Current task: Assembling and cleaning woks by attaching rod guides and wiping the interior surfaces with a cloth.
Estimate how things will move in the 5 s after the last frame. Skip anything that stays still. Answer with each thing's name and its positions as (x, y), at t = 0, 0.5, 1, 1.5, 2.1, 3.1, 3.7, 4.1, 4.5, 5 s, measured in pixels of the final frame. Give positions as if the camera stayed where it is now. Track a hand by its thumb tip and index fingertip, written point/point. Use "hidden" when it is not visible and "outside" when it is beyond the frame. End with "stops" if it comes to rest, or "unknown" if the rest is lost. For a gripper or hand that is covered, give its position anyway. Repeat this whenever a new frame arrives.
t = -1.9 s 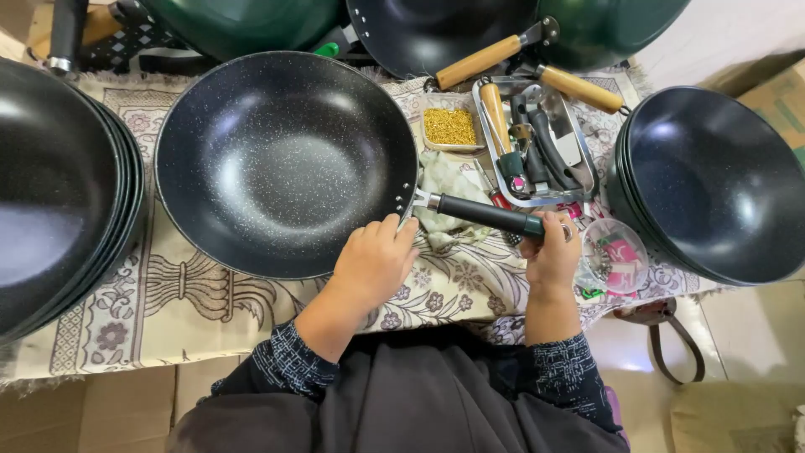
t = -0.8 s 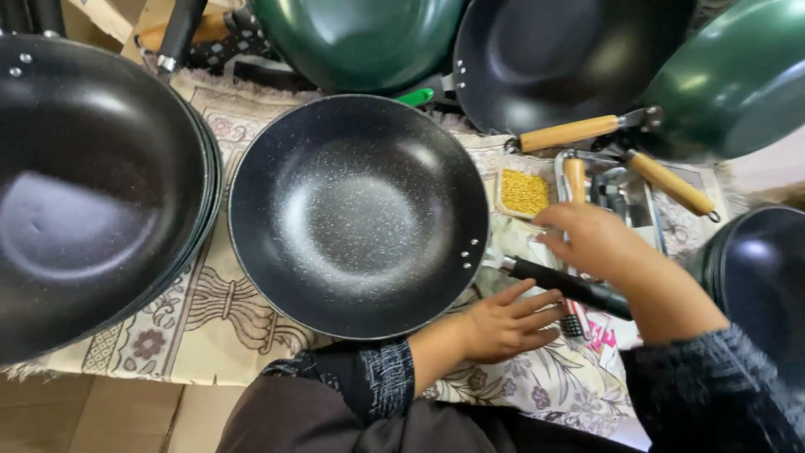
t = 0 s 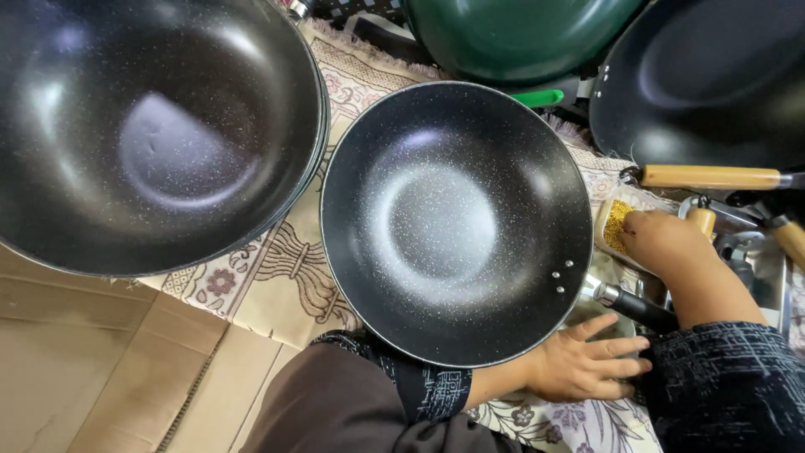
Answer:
short gold ball chain: hidden (659, 222) (719, 309) (639, 379) (617, 370) (603, 372) (596, 375) (588, 369) (594, 364) (669, 449)
left hand: (616, 383)/(625, 388) (610, 374)/(612, 385) (605, 392)/(624, 387) (609, 363)/(623, 365) (610, 383)/(617, 364) (607, 379)/(606, 379) (598, 375)/(597, 371) (599, 370)/(594, 365) (600, 368)/(597, 366) (603, 383)/(604, 377)
right hand: (626, 231)/(634, 235) (660, 222)/(665, 228) (755, 312)/(744, 309) (660, 388)/(677, 391) (634, 373)/(655, 372) (605, 370)/(622, 369) (601, 377)/(610, 354) (580, 367)/(594, 349) (590, 366)/(595, 360) outside

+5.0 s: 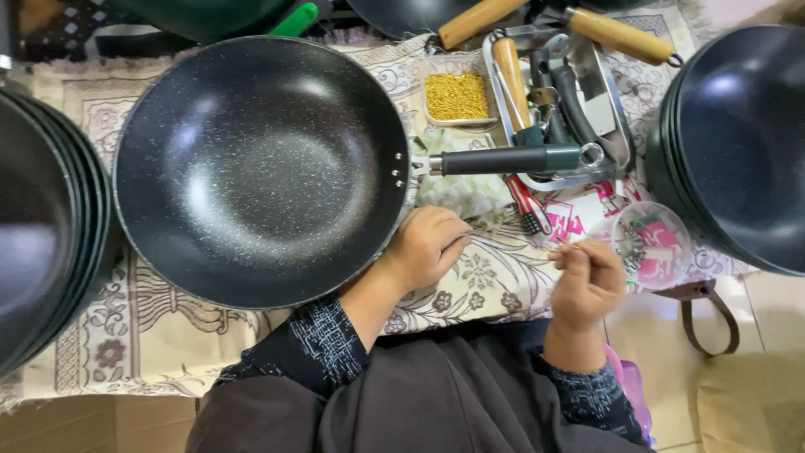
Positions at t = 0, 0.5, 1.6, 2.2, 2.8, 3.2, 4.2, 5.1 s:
short gold ball chain: (555, 254) (641, 290) (605, 269) (599, 265) (498, 189) (454, 150) (450, 144) (441, 138)
pink and white paper tag: hidden hidden (596, 208) (594, 205) (440, 169) (417, 169) (401, 164) (405, 163)
left hand: (471, 236)/(470, 230) (570, 246)/(562, 251) (584, 223)/(585, 225) (569, 212)/(573, 222) (440, 180)/(413, 187) (438, 185)/(396, 132) (405, 160)/(398, 129) (403, 162)/(394, 116)
right hand: (576, 247)/(580, 249) (651, 296)/(653, 296) (614, 269)/(618, 267) (609, 265)/(610, 262) (500, 187)/(499, 182) (451, 155)/(454, 147) (455, 143)/(453, 134) (446, 139)/(445, 130)

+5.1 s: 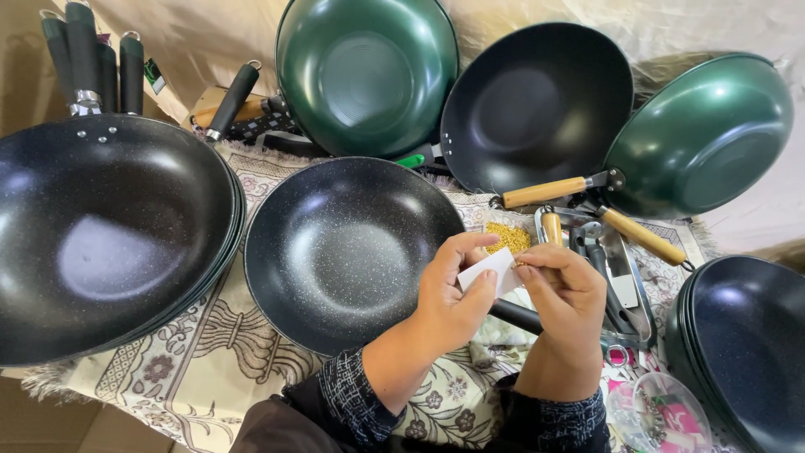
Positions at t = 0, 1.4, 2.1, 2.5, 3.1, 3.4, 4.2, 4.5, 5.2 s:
short gold ball chain: (517, 264) (532, 272) (540, 268) (532, 264) (518, 259) stops
pink and white paper tag: (489, 273) (511, 275) (525, 272) (509, 273) (505, 276) (503, 276) (512, 279) (513, 294) (517, 294)
left hand: (486, 272)/(491, 240) (482, 261)/(521, 252) (520, 283)/(526, 278) (500, 277)/(511, 239) (497, 281)/(517, 243) (497, 281)/(516, 240) (506, 287)/(529, 250) (485, 268)/(508, 235) (520, 278)/(502, 242)
right hand: (520, 266)/(521, 260) (519, 275)/(526, 270) (544, 272)/(542, 267) (532, 271)/(539, 263) (522, 261)/(524, 254) (518, 261)/(522, 253) (520, 269)/(522, 260) stops

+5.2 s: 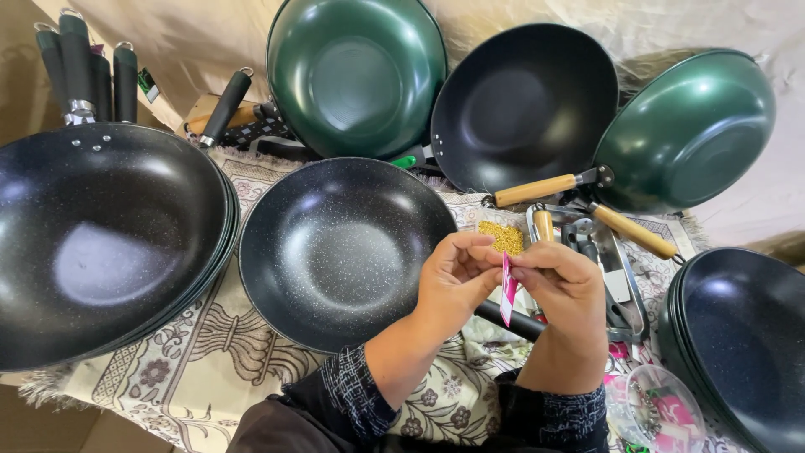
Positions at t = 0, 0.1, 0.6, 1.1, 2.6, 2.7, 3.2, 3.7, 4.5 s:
short gold ball chain: (507, 260) (507, 261) (501, 265) (501, 270) (491, 268) (490, 267) (503, 265) (494, 258) (475, 250)
pink and white paper tag: (507, 289) (507, 290) (498, 297) (500, 305) (488, 264) (482, 266) (483, 272) (483, 277) (480, 270)
left hand: (510, 274)/(492, 239) (510, 274)/(494, 243) (505, 274)/(494, 240) (491, 274)/(493, 264) (480, 270)/(496, 273) (475, 263)/(487, 260) (498, 268)/(506, 264) (488, 259)/(492, 258) (467, 243)/(470, 240)
right hand: (510, 270)/(512, 262) (510, 271)/(512, 264) (504, 277)/(504, 273) (507, 286)/(500, 275) (490, 275)/(484, 275) (495, 270)/(487, 271) (505, 270)/(496, 266) (504, 273)/(499, 248) (492, 275)/(491, 262)

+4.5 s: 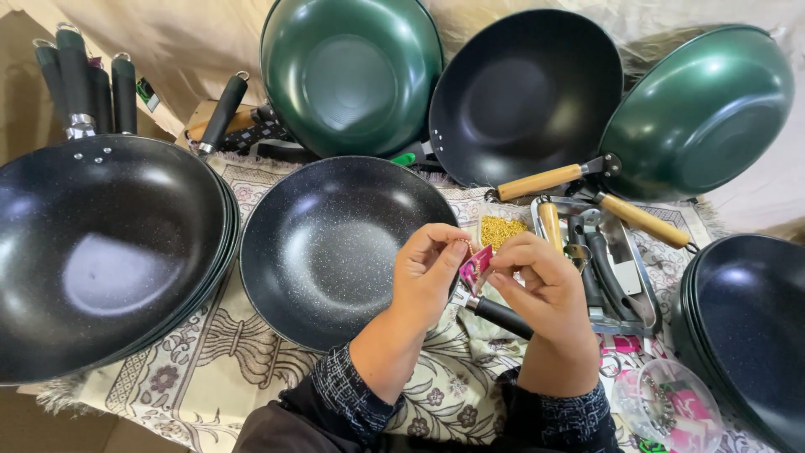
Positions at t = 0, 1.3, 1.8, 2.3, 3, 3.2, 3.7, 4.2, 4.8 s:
short gold ball chain: (470, 248) (473, 248) (510, 254) (487, 267) (494, 263) (497, 265) (527, 284) hidden hidden
pink and white paper tag: (477, 268) (503, 260) (519, 260) (498, 288) (490, 294) (488, 300) (515, 299) hidden hidden
left hand: (463, 241)/(465, 237) (456, 240)/(454, 236) (479, 257)/(482, 252) (477, 266)/(469, 262) (494, 275)/(483, 263) (498, 278)/(488, 265) (520, 283)/(523, 270) (567, 350)/(587, 353) (591, 399)/(614, 403)
right hand: (489, 273)/(487, 260) (525, 257)/(515, 244) (548, 252)/(546, 250) (512, 269)/(528, 267) (502, 265)/(512, 262) (500, 269)/(512, 256) (547, 299)/(541, 291) (552, 355)/(552, 343) (561, 396)/(560, 394)

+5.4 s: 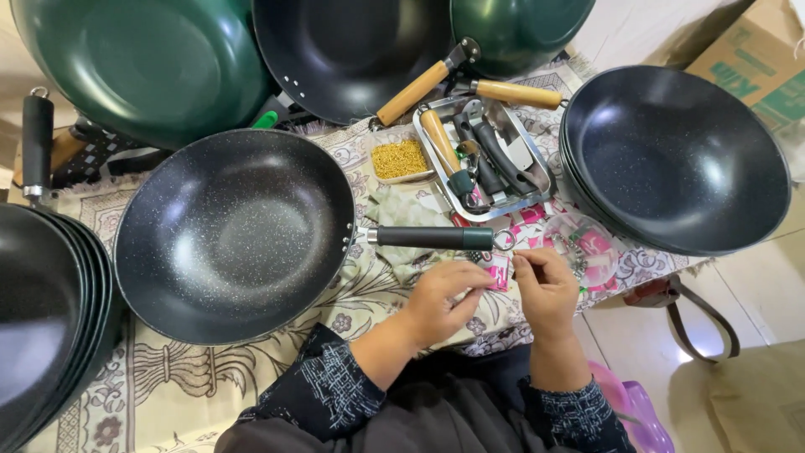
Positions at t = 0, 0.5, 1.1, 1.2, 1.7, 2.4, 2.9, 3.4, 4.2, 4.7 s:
short gold ball chain: (506, 257) (512, 258) (503, 253) (504, 252) (504, 257) (506, 264) (502, 267) stops
left hand: (485, 287)/(498, 283) (488, 276)/(499, 265) (497, 251)/(501, 236) (497, 253)/(502, 238) (504, 250)/(501, 252) (504, 259)/(498, 260) (501, 269)/(493, 274) (498, 283)/(491, 286) (501, 262)/(503, 265) (499, 264)/(500, 264)
right hand: (517, 256)/(518, 253) (529, 246)/(529, 244) (510, 245)/(503, 243) (512, 248)/(505, 245) (510, 255)/(502, 250) (528, 285)/(528, 273) (505, 274)/(510, 272) (499, 270)/(497, 266) (519, 277)/(514, 273) (511, 282)/(509, 285)

